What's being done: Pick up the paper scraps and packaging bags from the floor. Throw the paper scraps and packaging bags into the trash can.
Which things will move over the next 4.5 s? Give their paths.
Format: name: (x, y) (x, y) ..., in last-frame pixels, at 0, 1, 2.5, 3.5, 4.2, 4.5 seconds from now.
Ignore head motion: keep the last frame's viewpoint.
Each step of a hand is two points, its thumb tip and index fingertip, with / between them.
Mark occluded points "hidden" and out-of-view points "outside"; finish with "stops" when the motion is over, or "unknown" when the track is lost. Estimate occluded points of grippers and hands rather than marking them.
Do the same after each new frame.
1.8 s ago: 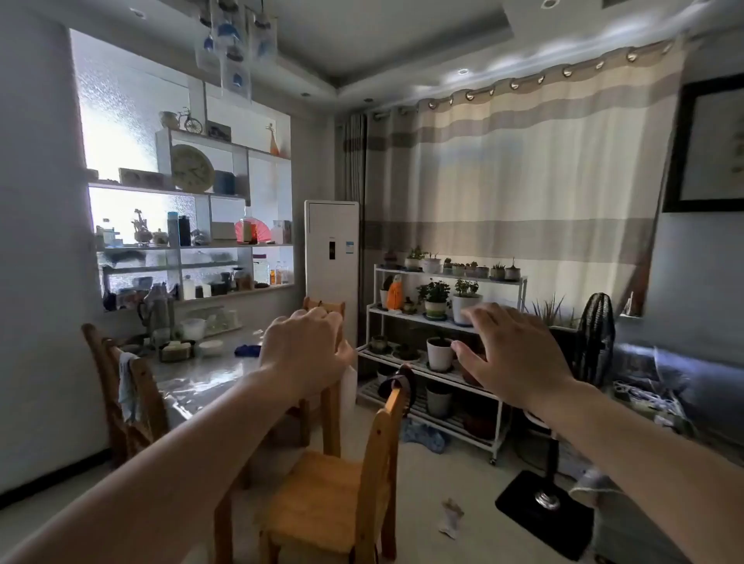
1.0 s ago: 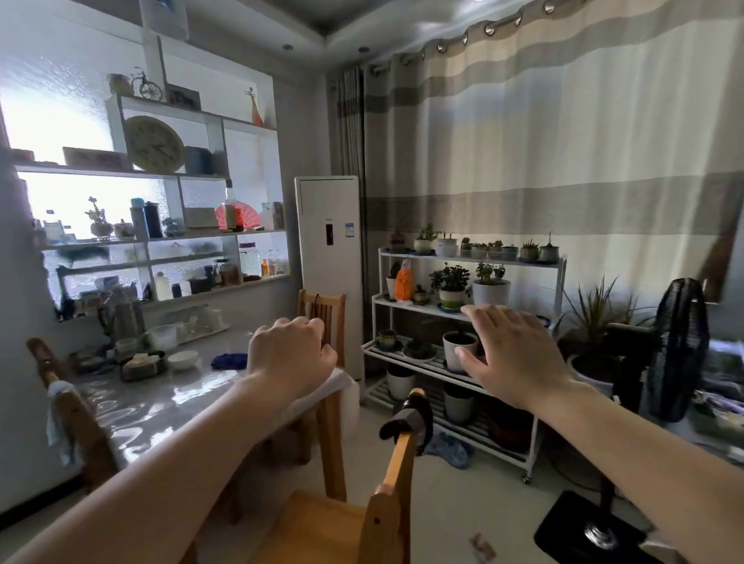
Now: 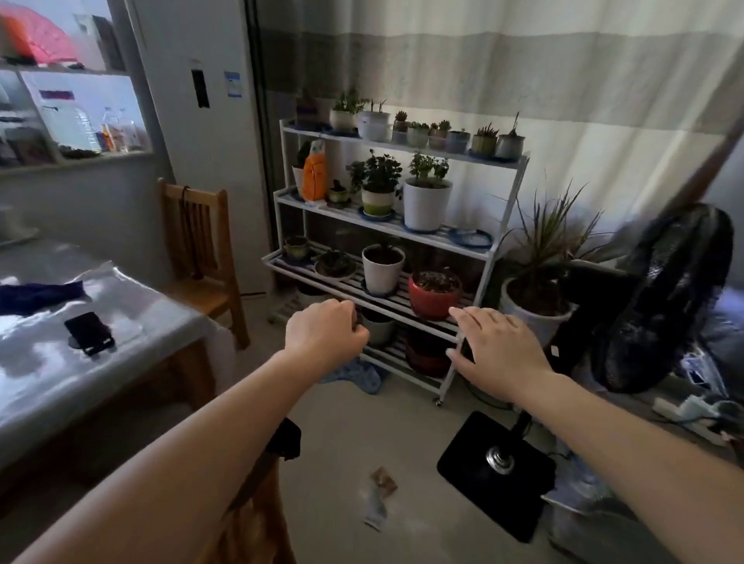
white paper scrap with barcode: (375, 509) (375, 509) (374, 507) (363, 496) (349, 372) (334, 295)
clear and orange packaging bag: (384, 481) (384, 481) (382, 481) (379, 473) (372, 360) (362, 291)
left hand: (361, 321)/(352, 320) (378, 349)/(371, 354) (372, 493)/(364, 487) (356, 485)/(356, 486) (341, 371)/(338, 372) (322, 296)/(318, 296)
right hand: (445, 343)/(451, 300) (424, 359)/(423, 342) (385, 479)/(392, 473) (385, 471)/(387, 466) (377, 360)/(379, 357) (369, 290)/(371, 288)

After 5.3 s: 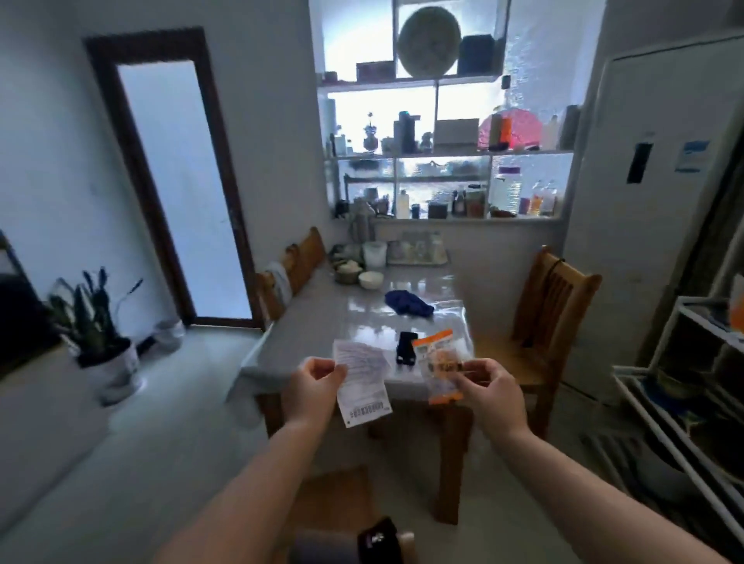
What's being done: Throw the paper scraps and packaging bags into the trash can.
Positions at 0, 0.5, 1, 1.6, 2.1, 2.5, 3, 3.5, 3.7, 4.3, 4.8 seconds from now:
white paper scrap with barcode: (362, 383) outside outside outside (31, 247) (82, 233) (123, 225) (126, 229) (130, 234) (142, 258) (146, 296)
clear and orange packaging bag: (439, 366) (37, 402) outside (22, 278) (69, 246) (110, 232) (140, 222) (144, 227) (146, 234) (156, 259) (162, 295)
left hand: (346, 363)/(338, 367) outside outside outside (37, 255)/(35, 257) (83, 241)/(81, 243) (121, 233)/(119, 235) (124, 236)/(122, 237) (126, 241)/(125, 241) (137, 260)/(136, 260) (141, 294)/(140, 296)
right hand: (445, 373)/(456, 369) (93, 402)/(106, 394) outside (52, 289)/(58, 288) (88, 256)/(94, 255) (125, 241)/(127, 239) (150, 230)/(151, 229) (151, 234)/(152, 233) (152, 238)/(153, 237) (159, 257)/(159, 258) (163, 290)/(164, 291)

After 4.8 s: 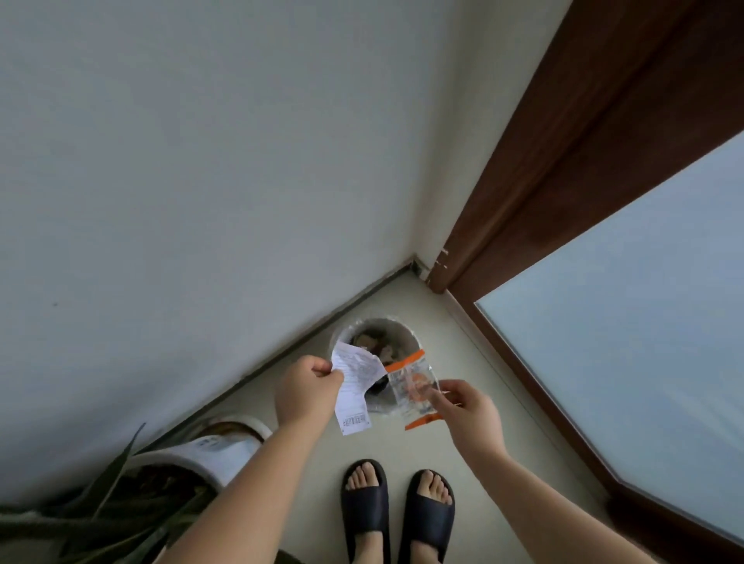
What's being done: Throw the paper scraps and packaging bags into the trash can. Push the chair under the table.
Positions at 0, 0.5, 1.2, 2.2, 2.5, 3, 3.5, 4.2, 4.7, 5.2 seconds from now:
white paper scrap with barcode: (353, 384) (362, 360) (388, 423) hidden hidden hidden hidden hidden hidden hidden
clear and orange packaging bag: (415, 388) (403, 359) (456, 415) hidden hidden hidden hidden hidden hidden hidden
left hand: (335, 371)/(332, 367) (352, 353)/(350, 370) (454, 252)/(395, 144) unknown
right hand: (430, 388)/(429, 389) (401, 384)/(413, 367) (530, 267)/(576, 168) unknown

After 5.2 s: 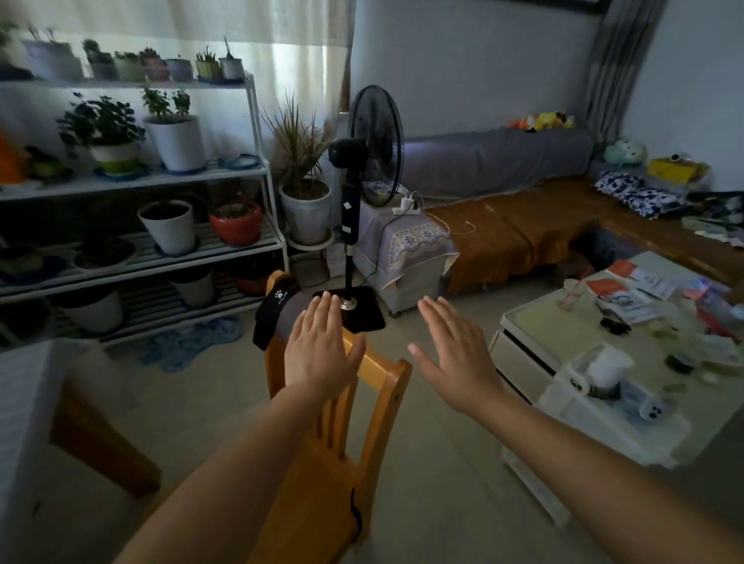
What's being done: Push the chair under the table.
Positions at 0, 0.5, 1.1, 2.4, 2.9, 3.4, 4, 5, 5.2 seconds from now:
wooden chair with gray and black band: (325, 454) (325, 454) (325, 454) (300, 463) (300, 469) (282, 459) (204, 484) (160, 529) (159, 535)
left hand: (364, 326)/(335, 287) (316, 274)/(278, 255) (264, 312)/(221, 312) (313, 349)/(315, 383) (317, 346)/(327, 372) (299, 327)/(307, 351) (209, 361)/(214, 395) (20, 461)/(39, 476) (12, 465)/(36, 486)
right hand: (413, 343)/(422, 300) (374, 272)/(363, 245) (303, 271)/(279, 253) (307, 331)/(300, 345) (302, 333)/(300, 353) (292, 305)/(296, 324) (199, 338)/(211, 358) (1, 425)/(41, 432) outside/(34, 438)

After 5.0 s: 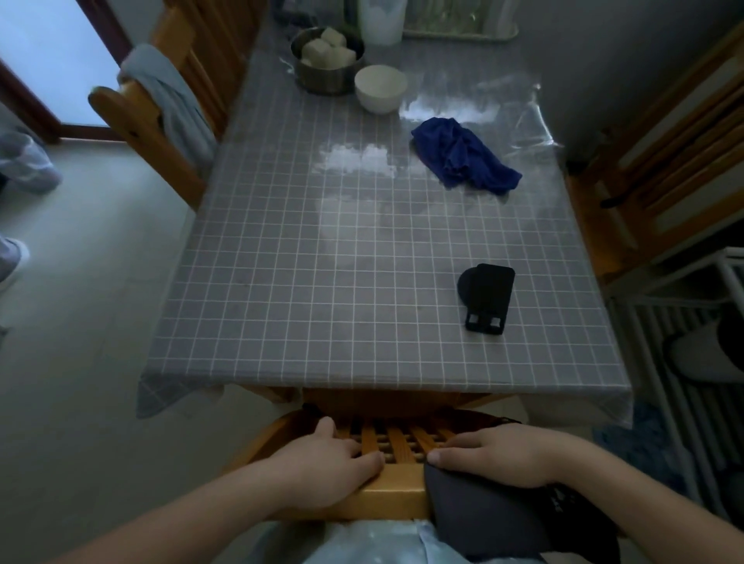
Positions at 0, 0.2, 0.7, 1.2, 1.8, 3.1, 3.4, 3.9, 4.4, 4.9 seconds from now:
wooden chair with gray and black band: (378, 448) (376, 444) (382, 446) (679, 228) stops
left hand: (381, 459)/(376, 453) (381, 448)/(369, 447) (387, 435)/(360, 428) (545, 221)/(508, 179) outside outside outside outside outside/(719, 13) outside/(735, 94)
right hand: (426, 450)/(436, 448) (422, 441)/(431, 441) (430, 434)/(441, 404) (585, 237)/(611, 180) outside outside outside outside outside outside/(726, 61)

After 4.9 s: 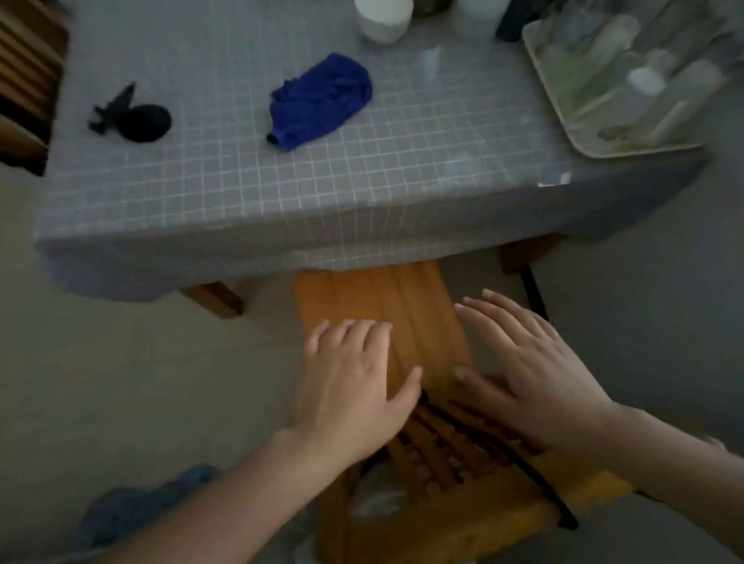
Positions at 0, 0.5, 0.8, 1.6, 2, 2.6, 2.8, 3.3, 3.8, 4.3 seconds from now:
wooden chair with black cord: (424, 407) (424, 407) (424, 407) (413, 396) (415, 395) (414, 378) (414, 360) (412, 317) (432, 298) (434, 300)
left hand: (422, 366)/(391, 329) (446, 484)/(414, 417) (463, 489)/(419, 428) (478, 469)/(432, 480) (482, 475)/(428, 481) (500, 438)/(448, 459) (485, 374)/(440, 392) (433, 212)/(416, 229) (462, 154)/(434, 187) (463, 148)/(436, 178)
right hand: (453, 368)/(454, 303) (492, 431)/(498, 385) (489, 440)/(485, 395) (516, 440)/(545, 463) (517, 442)/(546, 472) (528, 388)/(564, 427) (521, 347)/(554, 378) (481, 192)/(505, 222) (502, 157)/(524, 173) (501, 153)/(531, 166)

